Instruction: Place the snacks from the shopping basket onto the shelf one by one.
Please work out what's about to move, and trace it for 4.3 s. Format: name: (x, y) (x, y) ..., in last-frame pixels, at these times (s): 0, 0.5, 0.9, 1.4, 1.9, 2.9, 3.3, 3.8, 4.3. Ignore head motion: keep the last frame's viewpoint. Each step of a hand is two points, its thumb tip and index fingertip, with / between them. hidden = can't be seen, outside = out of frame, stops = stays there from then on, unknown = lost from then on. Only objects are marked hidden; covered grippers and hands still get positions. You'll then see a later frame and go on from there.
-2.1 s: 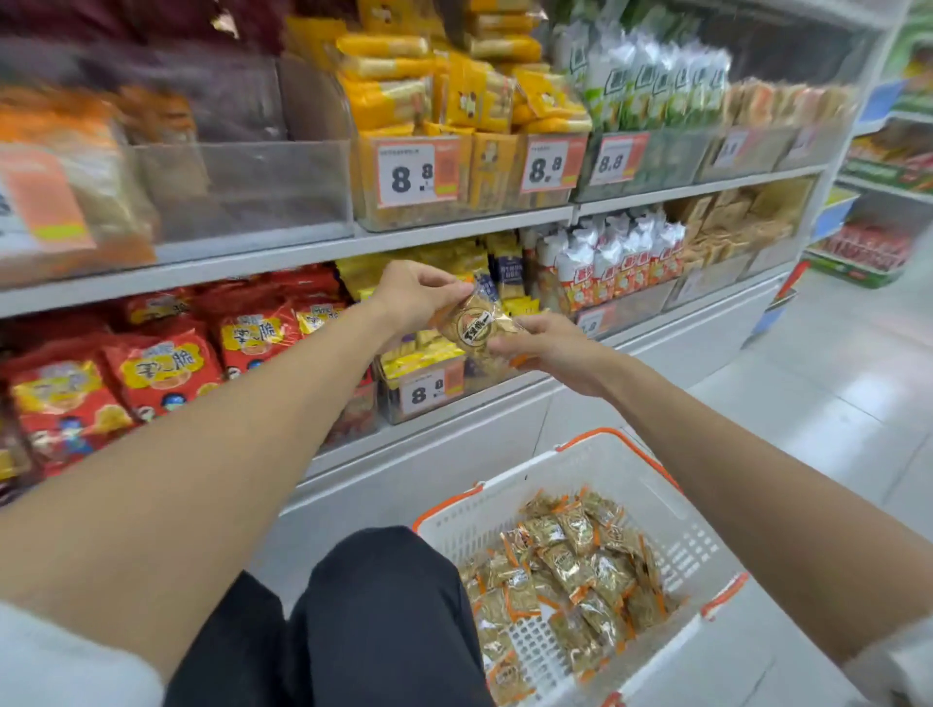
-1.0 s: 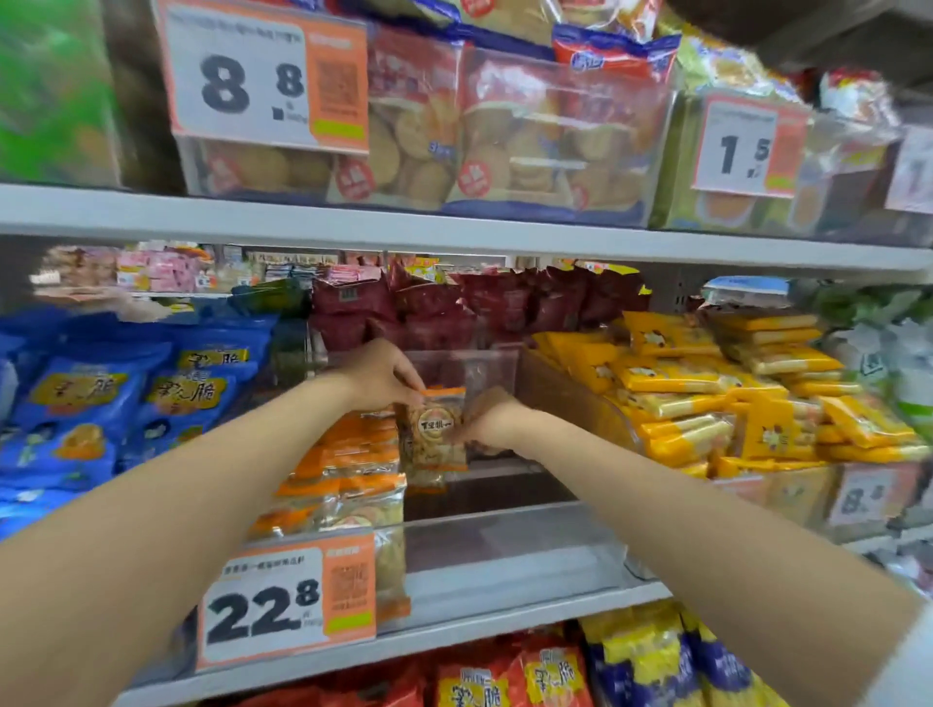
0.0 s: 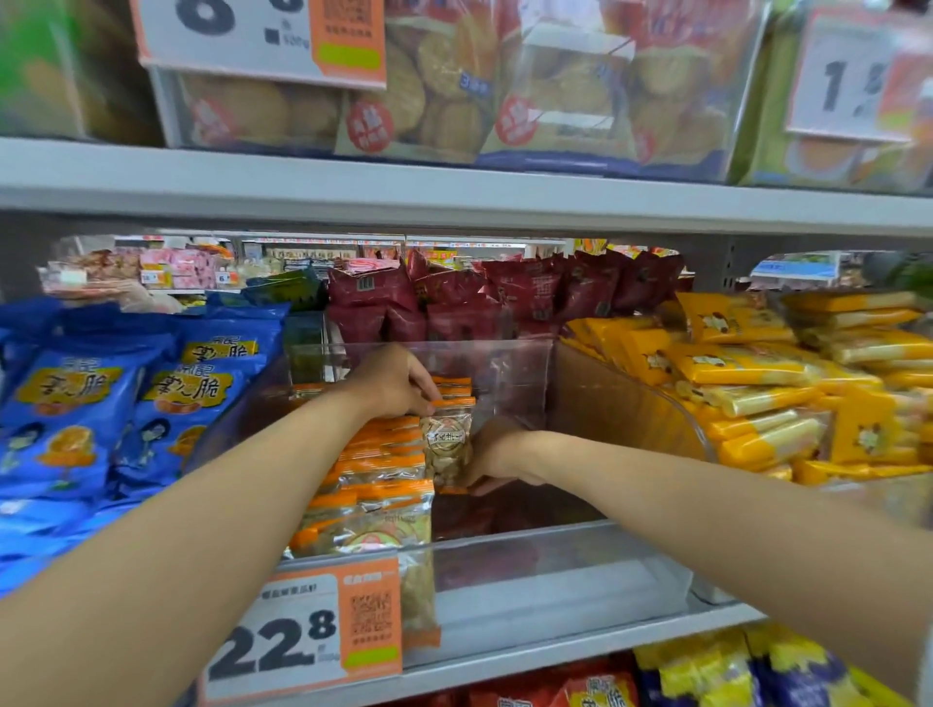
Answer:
orange-edged clear snack packet: hidden hidden hidden hidden outside outside outside outside (601, 433)
left hand: (438, 413)/(442, 400) (419, 382)/(434, 382) (577, 451)/(580, 452) outside outside outside outside outside (560, 403)/(558, 391)
right hand: (458, 490)/(451, 470) (495, 468)/(489, 458) (626, 464)/(646, 456) outside outside outside outside outside (627, 477)/(620, 448)

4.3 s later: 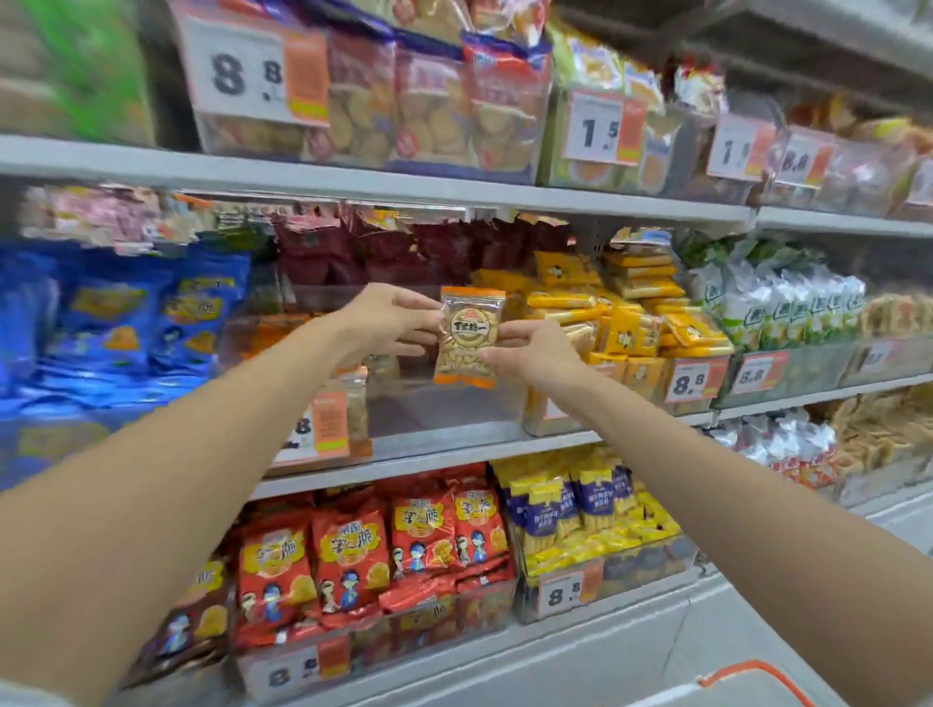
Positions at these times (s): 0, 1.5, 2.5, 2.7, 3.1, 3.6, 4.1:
orange-edged clear snack packet: (468, 337) (386, 372) stops
left hand: (444, 319)/(447, 314) (412, 331)/(412, 331) outside outside outside outside outside
right hand: (479, 359)/(479, 345) (446, 339)/(449, 331) outside outside outside outside outside

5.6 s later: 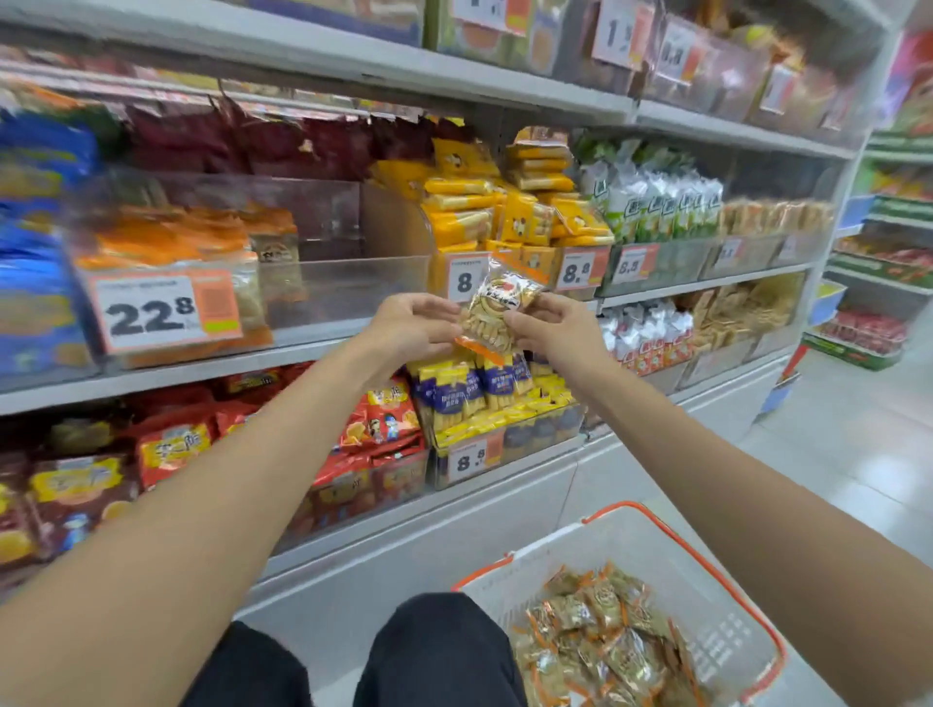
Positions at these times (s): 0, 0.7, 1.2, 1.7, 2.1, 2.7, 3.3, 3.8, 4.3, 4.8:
orange-edged clear snack packet: (499, 309) (287, 260) stops
orange-edged clear snack packet: outside outside outside outside outside outside outside (550, 667) (571, 486) (546, 358)
left hand: (461, 335)/(460, 317) (266, 235)/(264, 234) (263, 238)/(257, 247) (302, 201)/(301, 203) (451, 334)/(443, 327) (547, 597)/(546, 605) (527, 629)/(529, 636) (541, 628)/(534, 612) (558, 466)/(555, 490) (537, 360)/(530, 368)
right hand: (505, 318)/(507, 312) (298, 272)/(318, 267) (297, 287)/(294, 277) (345, 228)/(348, 215) (471, 346)/(474, 342) (577, 637)/(572, 629) outside (568, 662)/(561, 660) (587, 458)/(601, 483) (556, 343)/(551, 368)

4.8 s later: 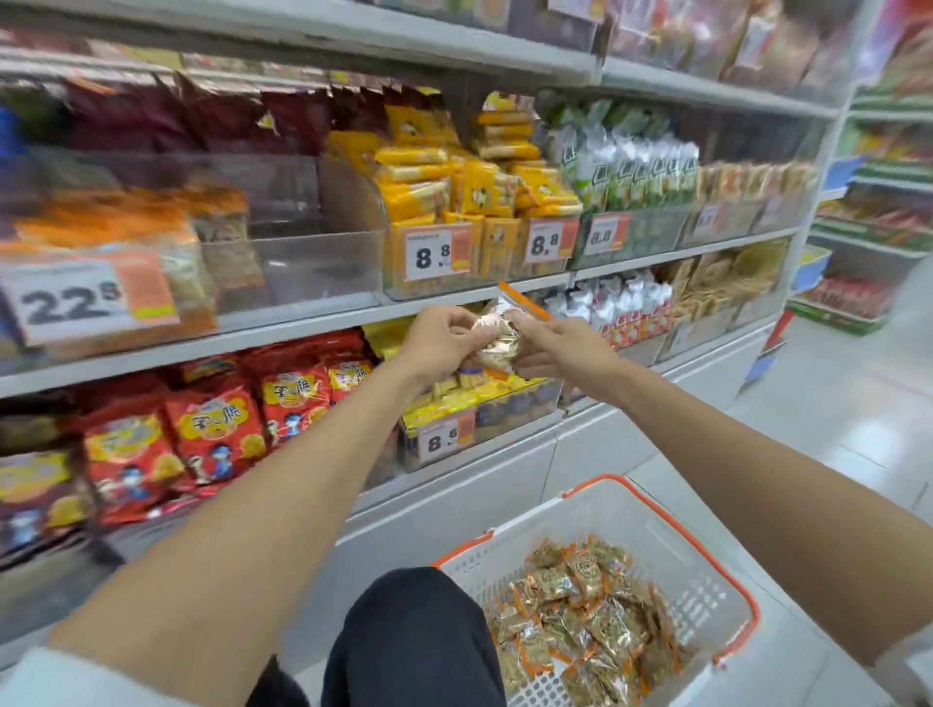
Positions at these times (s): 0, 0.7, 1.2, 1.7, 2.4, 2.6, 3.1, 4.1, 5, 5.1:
orange-edged clear snack packet: (503, 332) (272, 170) (243, 253) (237, 260) (237, 260) hidden hidden hidden hidden hidden
orange-edged clear snack packet: (617, 627) (617, 627) (617, 627) (617, 627) (617, 627) (617, 627) (617, 627) (545, 551) (377, 241) (324, 193)
left hand: (495, 335)/(488, 343) (268, 158)/(255, 138) (220, 230)/(219, 228) (209, 214)/(212, 218) (477, 384)/(475, 386) (531, 471)/(528, 478) (530, 596)/(531, 597) (535, 539)/(538, 536) (359, 226)/(348, 210) (302, 180)/(297, 170)
right hand: (513, 316)/(510, 342) (291, 206)/(291, 192) (262, 277)/(268, 266) (277, 268)/(278, 258) (489, 383)/(490, 380) (540, 473)/(540, 470) (602, 664)/(618, 634) (548, 558)/(562, 530) (389, 263)/(402, 256) (337, 219)/(351, 211)

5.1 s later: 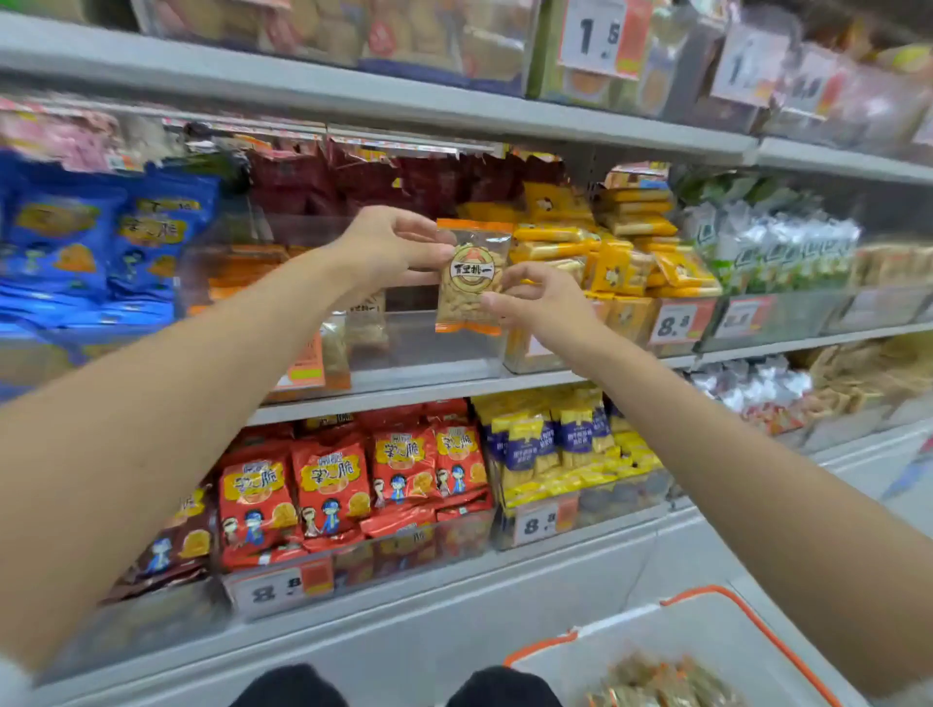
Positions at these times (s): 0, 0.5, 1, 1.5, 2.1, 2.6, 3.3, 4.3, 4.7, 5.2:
orange-edged clear snack packet: (472, 276) (376, 302) (372, 316) hidden hidden hidden hidden hidden (367, 310) (367, 310)
orange-edged clear snack packet: hidden hidden hidden hidden outside outside outside (672, 630) (658, 472) (519, 326)
left hand: (454, 262)/(448, 250) (362, 288)/(346, 288) (353, 278)/(352, 280) (473, 293)/(462, 294) (656, 620)/(654, 633) (606, 692)/(601, 690) (607, 697)/outside (659, 604)/(644, 587) (635, 514)/(614, 470) (503, 318)/(499, 314)
right hand: (481, 301)/(495, 293) (384, 326)/(401, 320) (389, 339)/(398, 325) (497, 298)/(502, 288) (692, 659)/(690, 634) outside outside (684, 592)/(645, 608) (682, 498)/(687, 477) (531, 340)/(545, 307)

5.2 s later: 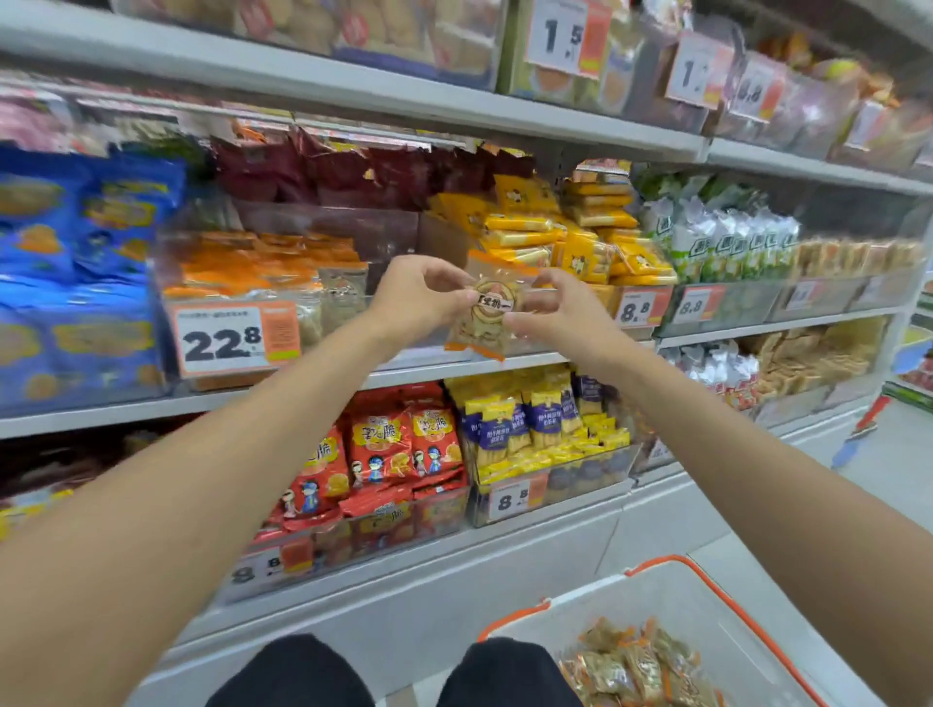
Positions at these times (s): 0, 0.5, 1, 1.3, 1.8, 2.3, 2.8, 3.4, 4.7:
orange-edged clear snack packet: (491, 306) (359, 274) (345, 305) stops
orange-edged clear snack packet: hidden hidden hidden hidden hidden hidden (604, 670) (622, 689) (650, 466)
left hand: (476, 299)/(472, 295) (350, 256)/(343, 239) (338, 277)/(328, 277) (348, 244)/(352, 248) (541, 446)/(533, 446) (623, 644)/(620, 651) (565, 636)/(564, 639) (580, 645)/(575, 650) (608, 491)/(606, 479)
right hand: (503, 319)/(516, 289) (370, 281)/(380, 273) (364, 313)/(373, 309) (409, 256)/(404, 246) (557, 463)/(551, 450) outside outside/(608, 648) (632, 684)/(626, 685) (666, 444)/(657, 449)

